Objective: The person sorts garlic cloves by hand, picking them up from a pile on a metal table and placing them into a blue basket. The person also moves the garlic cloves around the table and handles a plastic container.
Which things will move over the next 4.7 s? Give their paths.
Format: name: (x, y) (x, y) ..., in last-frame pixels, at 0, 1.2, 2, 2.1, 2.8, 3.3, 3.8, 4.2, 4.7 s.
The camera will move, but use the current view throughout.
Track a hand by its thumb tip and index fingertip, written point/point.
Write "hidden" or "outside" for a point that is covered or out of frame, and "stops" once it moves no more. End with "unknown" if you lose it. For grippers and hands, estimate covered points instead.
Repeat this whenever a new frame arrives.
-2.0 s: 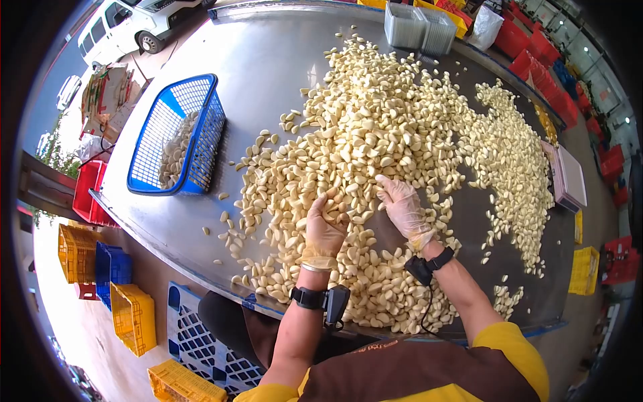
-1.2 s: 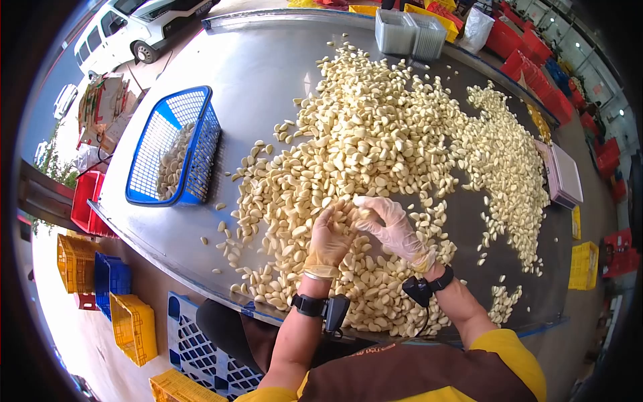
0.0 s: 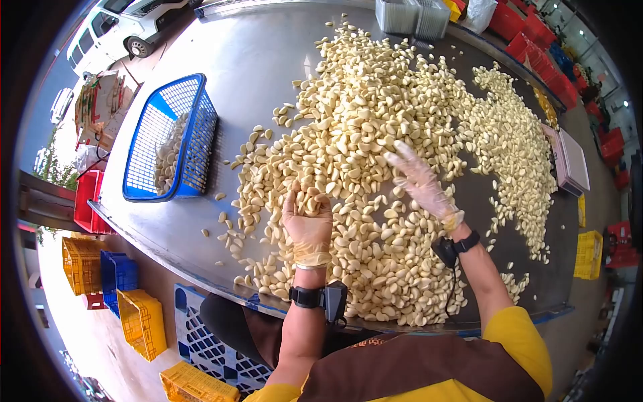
handful of garlic cloves: (309, 201) (378, 221) (383, 217) (379, 213) (383, 228) (154, 153) hidden hidden hidden
left hand: (288, 193)/(292, 184) (390, 207)/(391, 217) (393, 206)/(391, 210) (391, 204)/(388, 210) (379, 201)/(385, 219) (155, 135)/(150, 132) (362, 209)/(349, 201) (373, 213)/(362, 217) (360, 201)/(366, 216)
right hand: (395, 180)/(388, 160) (396, 224)/(393, 205) (394, 224)/(398, 199) (395, 220)/(398, 197) (393, 217)/(389, 204) (377, 219)/(371, 212) (369, 225)/(366, 213) (374, 222)/(370, 210) (378, 220)/(378, 216)

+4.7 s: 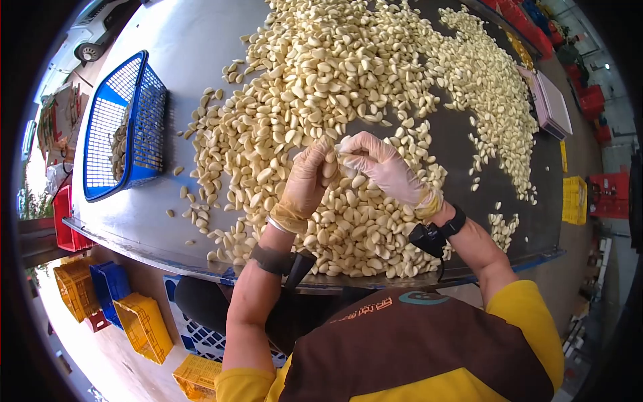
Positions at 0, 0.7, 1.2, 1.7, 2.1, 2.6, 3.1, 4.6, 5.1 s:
pile of peeled garlic cloves: (316, 126) (346, 133) (343, 129) (349, 128) (349, 128) (349, 128) (349, 128) (337, 144) (340, 127)
handful of garlic cloves: hidden hidden hidden hidden hidden (362, 182) (374, 230) (186, 126) (269, 142)
left hand: (321, 141)/(330, 159) (378, 275)/(389, 260) (342, 195)/(337, 167) (364, 167)/(354, 137) (378, 140)/(367, 134) (370, 160)/(372, 165) (383, 217)/(385, 217) (152, 119)/(168, 120) (245, 125)/(257, 124)
right hand: (346, 161)/(344, 156) (424, 271)/(404, 266) (404, 257)/(386, 238) (416, 167)/(410, 156) (400, 146)/(395, 137) (438, 148)/(432, 143) (413, 186)/(409, 174) (451, 230)/(446, 200) (408, 232)/(389, 215)

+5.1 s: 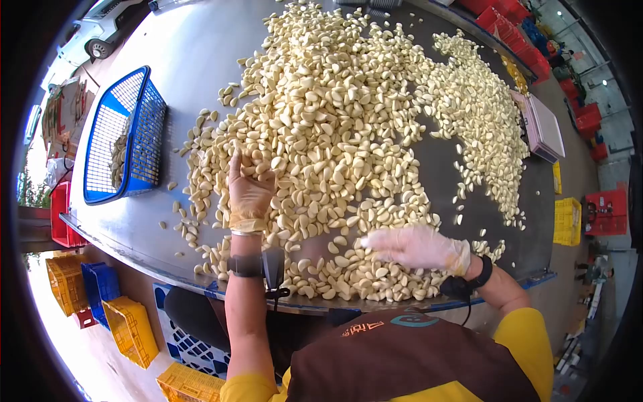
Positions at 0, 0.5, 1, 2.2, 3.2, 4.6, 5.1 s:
pile of peeled garlic cloves: (321, 156) (314, 133) (322, 128) (314, 130) (291, 132) (293, 148) (287, 142)
handful of garlic cloves: (255, 167) (253, 162) (275, 171) (266, 167) (301, 179) (207, 175) (194, 177)
left hand: (234, 149)/(244, 150) (233, 150)/(244, 151) (263, 154)/(272, 158) (249, 151)/(260, 153) (317, 172)/(309, 174) (189, 173)/(191, 171) (175, 180)/(181, 178)
right hand: (381, 258)/(364, 242) (360, 283)/(332, 264) (355, 178)/(362, 142) (367, 252)/(351, 246) (319, 178)/(309, 159) (350, 257)/(315, 248) (236, 204)/(217, 180)

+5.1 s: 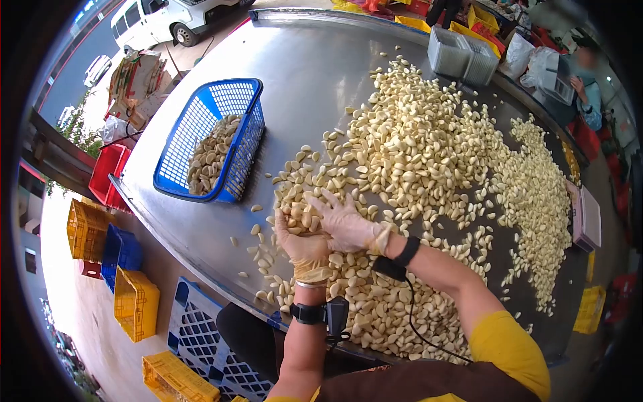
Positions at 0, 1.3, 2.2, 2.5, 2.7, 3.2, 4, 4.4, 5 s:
handful of garlic cloves: (299, 216) (363, 233) (371, 230) (340, 225) (330, 218) (322, 216) (323, 219) (343, 224) (341, 225)
left hand: (277, 211)/(286, 212) (368, 210)/(376, 218) (390, 225)/(386, 231) (329, 202)/(337, 204) (315, 201)/(324, 202) (305, 203)/(314, 206) (305, 204)/(312, 198) (326, 208)/(339, 203) (330, 207)/(338, 204)
right hand: (323, 249)/(310, 221) (381, 213)/(374, 206) (399, 230)/(384, 229) (395, 189)/(406, 156) (383, 288)/(365, 258) (452, 186)/(455, 163) (352, 177)/(353, 169) (360, 215)/(357, 201) (369, 142)/(367, 136)

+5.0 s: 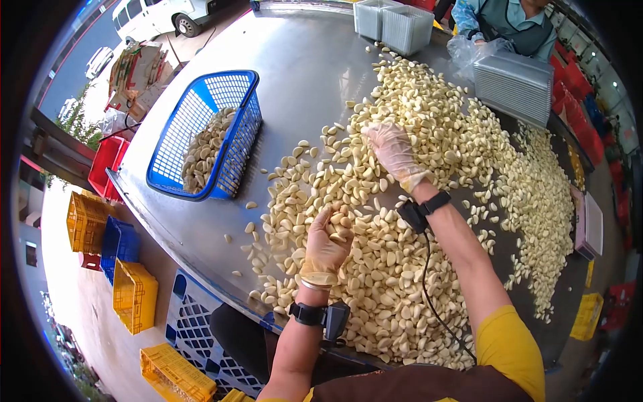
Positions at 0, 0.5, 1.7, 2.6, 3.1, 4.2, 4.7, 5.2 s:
handful of garlic cloves: (338, 226) (348, 228) (328, 220) (322, 217) (306, 217) (321, 218) (330, 222) (328, 221)
left hand: (326, 207)/(335, 204) (334, 208)/(351, 205) (309, 206)/(320, 202) (300, 209)/(309, 197) (286, 210)/(294, 197) (302, 207)/(311, 197) (313, 205)/(322, 195) (312, 206)/(321, 197)
right hand: (370, 138)/(368, 132) (369, 168)/(366, 149) (384, 144)/(383, 139) (380, 313)/(355, 284) (364, 130)/(363, 127) (344, 171)/(341, 163) (394, 170)/(400, 143) (373, 145)/(376, 138)

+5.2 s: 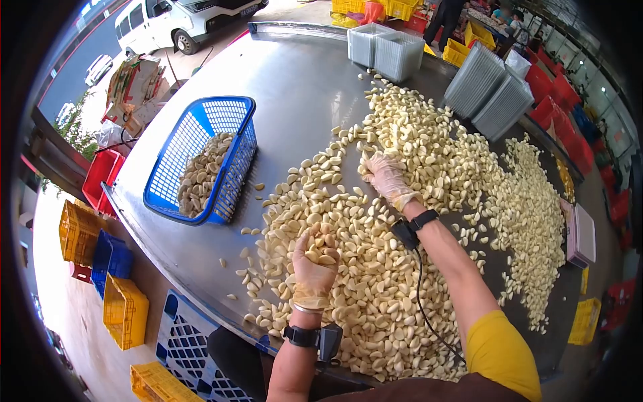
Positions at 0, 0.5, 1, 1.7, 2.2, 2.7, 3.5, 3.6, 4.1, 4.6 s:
pile of peeled garlic cloves: (377, 231) (382, 229) (377, 241) (373, 245) (373, 245) (373, 245) (377, 257) (376, 254) (373, 249) (389, 240)
handful of garlic cloves: (321, 247) (329, 248) (236, 179) hidden hidden hidden hidden hidden hidden hidden
left hand: (306, 233)/(315, 225) (311, 232)/(321, 223) (219, 160)/(235, 150) (413, 233)/(416, 229) (403, 326)/(416, 326) (358, 362)/(368, 353) (355, 348)/(371, 345) (285, 309)/(301, 303) (267, 259)/(272, 226) (346, 271)/(347, 235)
right hand: (364, 173)/(367, 166) (409, 166)/(426, 144) (408, 361)/(395, 334) (461, 240)/(461, 235) (436, 350)/(435, 338) (446, 290)/(444, 285) (415, 368)/(403, 358) (417, 352)/(406, 339) (358, 361)/(343, 342) (394, 316)/(410, 290)

